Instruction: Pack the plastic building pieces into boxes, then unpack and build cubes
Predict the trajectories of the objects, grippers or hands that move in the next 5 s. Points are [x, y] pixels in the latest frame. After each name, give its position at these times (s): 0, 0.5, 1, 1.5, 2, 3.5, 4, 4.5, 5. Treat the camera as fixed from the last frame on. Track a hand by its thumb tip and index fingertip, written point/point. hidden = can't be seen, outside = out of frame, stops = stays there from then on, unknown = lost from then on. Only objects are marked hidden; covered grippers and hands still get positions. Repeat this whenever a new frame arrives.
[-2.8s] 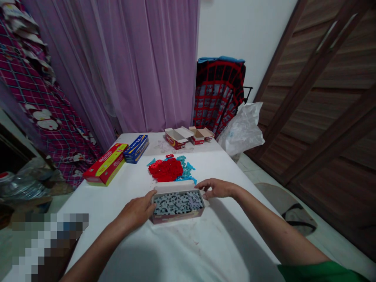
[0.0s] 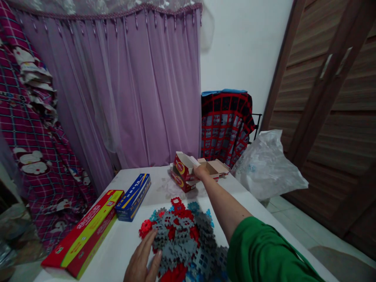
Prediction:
blue cardboard box: [133, 197] [133, 197] [133, 197] [133, 197] [133, 197] [152, 195] [181, 256] [178, 253] [178, 258]
pile of plastic building pieces: [181, 241] [182, 244] [180, 248] [181, 254] [184, 256] outside stops
left hand: [155, 253]/[157, 232] [186, 257]/[182, 229] outside/[175, 257] outside/[166, 275] outside/[174, 281] [144, 205]/[137, 186] [152, 280]/[162, 235] [154, 269]/[160, 252] [154, 270]/[157, 247]

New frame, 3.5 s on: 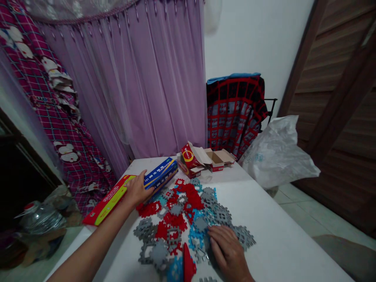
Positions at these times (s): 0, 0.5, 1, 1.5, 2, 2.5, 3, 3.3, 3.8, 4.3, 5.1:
blue cardboard box: [157, 179] [180, 227] [178, 225] [178, 229] [179, 229] [182, 233] [181, 235] [181, 233] [184, 232] [184, 233] [178, 227]
left hand: [151, 187]/[145, 171] [157, 240]/[165, 210] [158, 233]/[163, 222] [159, 234]/[162, 219] [155, 234]/[158, 217] [154, 234]/[158, 216] [152, 226]/[150, 207] [153, 224]/[146, 212] [155, 230]/[157, 206] [157, 231]/[161, 211] [149, 223]/[153, 210]
right hand: [212, 240]/[206, 234] [212, 221]/[205, 213] [204, 230]/[193, 215] [205, 228]/[194, 216] [202, 220]/[194, 211] [208, 249]/[202, 221] [211, 226]/[206, 213] [215, 219]/[215, 212] [215, 203]/[212, 200] [208, 230]/[211, 225] [208, 214]/[205, 216]

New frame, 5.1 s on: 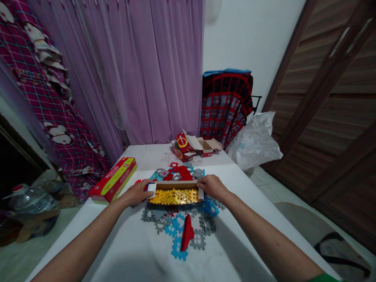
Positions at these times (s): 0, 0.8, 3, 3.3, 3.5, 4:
blue cardboard box: [175, 194] [173, 181] [224, 171] stops
left hand: [151, 192]/[153, 184] [150, 183]/[152, 175] [111, 186]/[107, 183] [112, 184]/[108, 181] [108, 185]/[105, 182] [97, 184]/[106, 178]
right hand: [199, 185]/[196, 187] [197, 173]/[193, 170] [238, 176]/[240, 177] [234, 172]/[235, 168] [212, 173]/[210, 170] [194, 184]/[190, 182]

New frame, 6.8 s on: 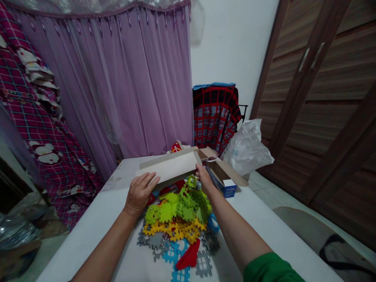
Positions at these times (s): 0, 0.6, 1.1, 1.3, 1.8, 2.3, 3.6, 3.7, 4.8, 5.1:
long red and yellow box: [169, 169] [140, 181] [126, 191] [123, 192] [120, 190] stops
pile of plastic building pieces: [178, 220] [178, 220] [178, 220] [178, 220] [178, 220] [178, 220] [180, 219] [181, 219] [173, 212] [171, 212]
left hand: [149, 186]/[159, 179] [119, 184]/[122, 180] [116, 195]/[110, 192] [120, 196]/[117, 192] [116, 200]/[119, 196] [122, 221]/[119, 207] [157, 225]/[156, 213] [171, 232]/[170, 219] [161, 236]/[160, 217] [172, 274]/[170, 233]

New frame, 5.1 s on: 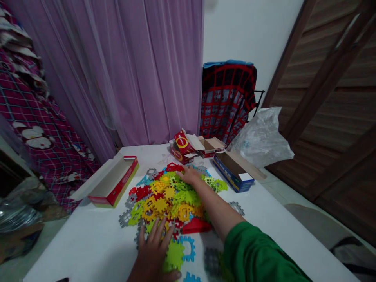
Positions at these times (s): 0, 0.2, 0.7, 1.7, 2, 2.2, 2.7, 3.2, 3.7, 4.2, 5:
blue cardboard box: [233, 172] [233, 172] [233, 172] [233, 172] [233, 172] [233, 172] [230, 168] [214, 159] [215, 162] stops
pile of plastic building pieces: [173, 206] [171, 204] [173, 207] [178, 197] [177, 204] [180, 211] [180, 210] [179, 212] [179, 212] [179, 212] [171, 217]
left hand: [173, 272]/[173, 229] [170, 254]/[166, 217] [152, 185]/[148, 179] [172, 166]/[169, 163] [168, 181]/[168, 177] [151, 192]/[150, 184] [131, 216]/[132, 202] [138, 219]/[139, 208] [150, 227]/[148, 211] [154, 233]/[152, 215] [159, 250]/[160, 232]
right hand: [176, 172]/[181, 166] [161, 185]/[166, 177] [186, 238]/[180, 207] [184, 172]/[187, 168] [185, 179]/[183, 174] [201, 181]/[202, 176] [234, 172]/[233, 171] [231, 167]/[224, 163] [228, 202]/[226, 195] [225, 174]/[221, 171] [179, 205]/[178, 190]

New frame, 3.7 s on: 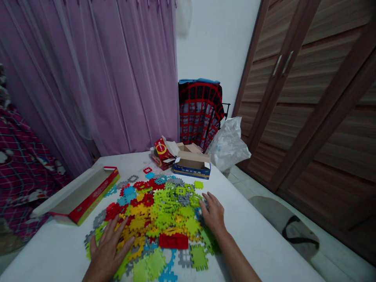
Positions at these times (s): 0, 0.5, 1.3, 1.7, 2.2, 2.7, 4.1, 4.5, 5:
pile of plastic building pieces: [157, 219] [157, 219] [150, 223] [151, 223] [148, 224] [144, 220] stops
left hand: [128, 237]/[127, 221] [133, 242]/[131, 225] [136, 257]/[139, 240] [150, 261]/[149, 231] outside/[173, 261] [150, 270]/[155, 249] [103, 237]/[102, 219] [106, 232]/[107, 224] [108, 231]/[106, 224]
right hand: [202, 201]/[201, 195] [200, 176]/[197, 174] [157, 209]/[157, 195] [182, 225]/[185, 211] [192, 228]/[191, 217] [183, 217]/[179, 208] [206, 214]/[206, 208] [200, 209]/[204, 203] [204, 209]/[206, 199]

